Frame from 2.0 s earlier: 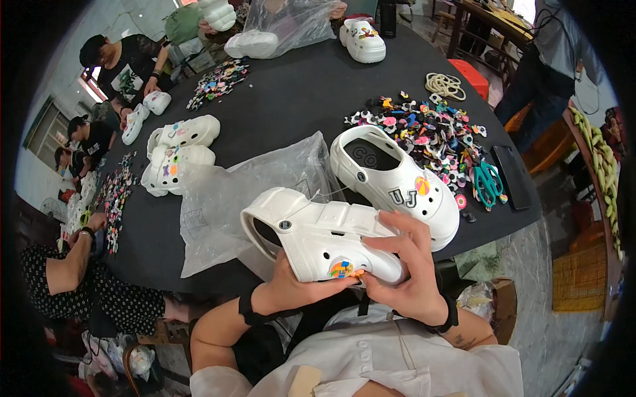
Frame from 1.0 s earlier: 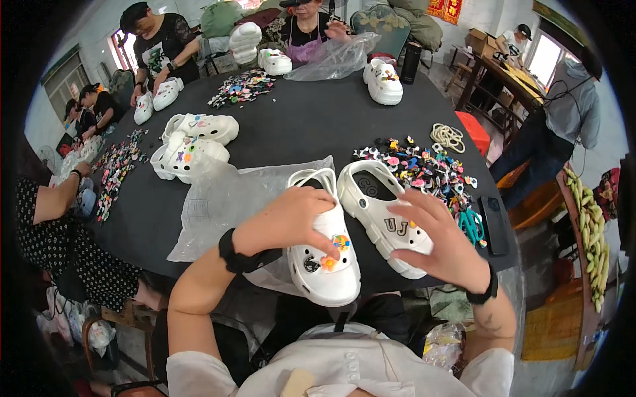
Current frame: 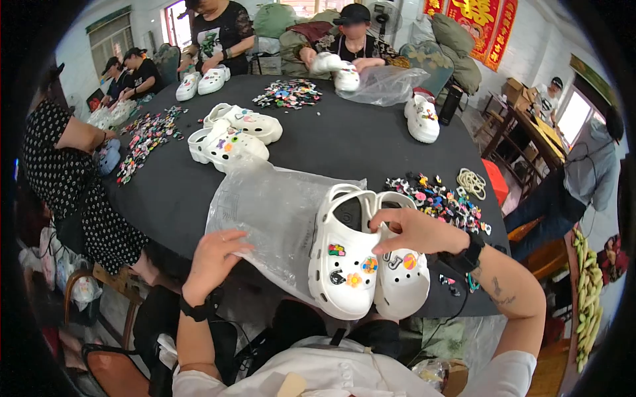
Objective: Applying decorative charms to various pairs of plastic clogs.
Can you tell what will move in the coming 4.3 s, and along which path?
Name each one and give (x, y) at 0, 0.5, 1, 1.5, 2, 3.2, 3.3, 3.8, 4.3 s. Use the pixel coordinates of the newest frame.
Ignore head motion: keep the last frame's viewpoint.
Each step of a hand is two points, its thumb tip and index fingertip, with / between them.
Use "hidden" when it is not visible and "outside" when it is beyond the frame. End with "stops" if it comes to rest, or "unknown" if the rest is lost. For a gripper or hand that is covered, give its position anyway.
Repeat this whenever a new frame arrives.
white clog with colorful flower charms: (344, 254) (344, 254) (344, 254) (344, 254) (344, 254) (344, 254) (344, 254) (344, 254) (354, 232)
white clog with UJ letter charms: (400, 258) (413, 254) stops
clear plastic bag: (270, 223) (170, 240) (302, 240) (307, 290) (346, 175) (357, 323) (360, 327) (435, 191) (402, 214)
left hand: (242, 259)/(251, 246) (143, 257)/(142, 247) (247, 228)/(250, 214) (304, 313)/(321, 295) (312, 299)/(318, 248) (335, 299)/(330, 293) (339, 304)/(336, 299) (343, 284)/(350, 259) (354, 286)/(361, 273)
right hand: (375, 253)/(376, 235) (374, 254)/(363, 212) (344, 296)/(321, 261) (359, 316)/(321, 279) (363, 203)/(372, 166) (341, 326)/(332, 276) (347, 320)/(342, 281) (440, 205)/(453, 176) (420, 231)/(418, 224)

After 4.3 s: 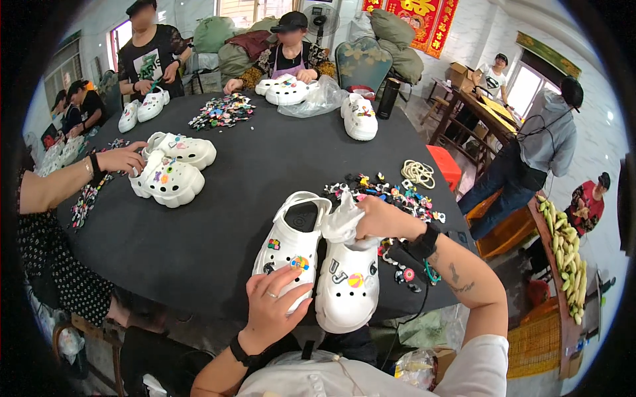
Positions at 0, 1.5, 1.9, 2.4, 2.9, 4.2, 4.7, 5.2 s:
white clog with colorful flower charms: (290, 250) (283, 250) (289, 239) (292, 250) (296, 266) (74, 203) (80, 205) (82, 206)
white clog with UJ letter charms: (348, 272) (343, 280) (348, 280) (348, 277) (351, 283) (102, 214) (100, 215) (89, 228)
left hand: (305, 302)/(308, 288) (295, 294)/(293, 287) (301, 290)/(297, 280) (309, 302)/(314, 287) (334, 273)/(335, 226) (90, 209)/(89, 200) (84, 217)/(86, 201) (185, 318)/(195, 305)
right hand: (364, 234)/(361, 227) (332, 282)/(340, 239) (322, 301)/(334, 243) (341, 300)/(348, 268) (366, 324)/(381, 259) (350, 285)/(359, 259) (346, 288)/(354, 264) (340, 297)/(348, 272)

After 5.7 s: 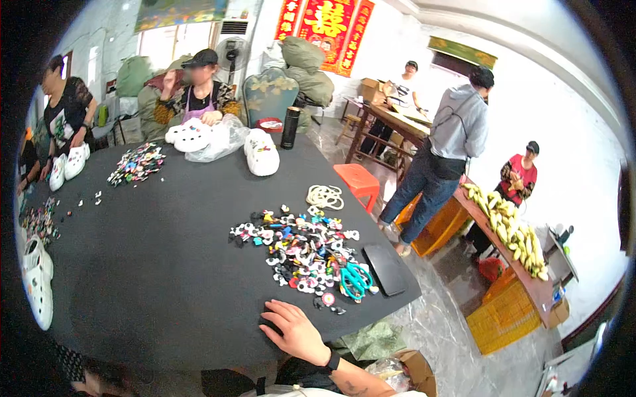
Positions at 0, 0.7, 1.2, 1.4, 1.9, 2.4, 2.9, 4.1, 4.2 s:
right hand: (265, 328)/(266, 315) (271, 323)/(271, 315) (273, 322)/(274, 312) (270, 316)/(271, 308) (274, 314)/(276, 310) (270, 318)/(270, 312) (278, 313)/(277, 308) (273, 309)/(276, 299) (273, 310)/(276, 299)

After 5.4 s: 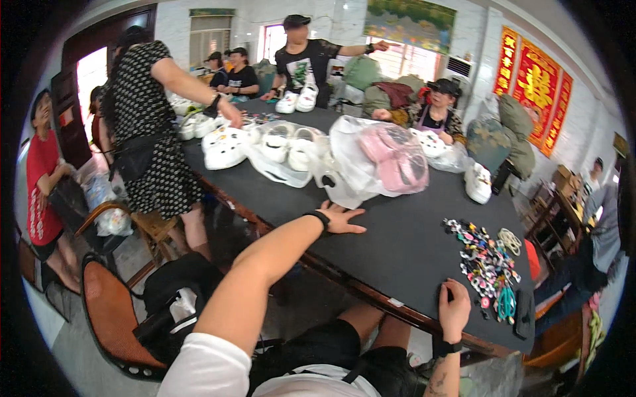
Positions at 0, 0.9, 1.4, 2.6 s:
bagged pair of pink clogs: (394, 159) (394, 159) (394, 159) (409, 228)
left hand: (364, 233)/(361, 210) (356, 233)/(357, 211) (344, 239)/(348, 215) (402, 283)/(412, 278)
right hand: (446, 288)/(448, 285) (440, 290)/(444, 288) (431, 295)/(437, 289) (433, 296)/(439, 289)

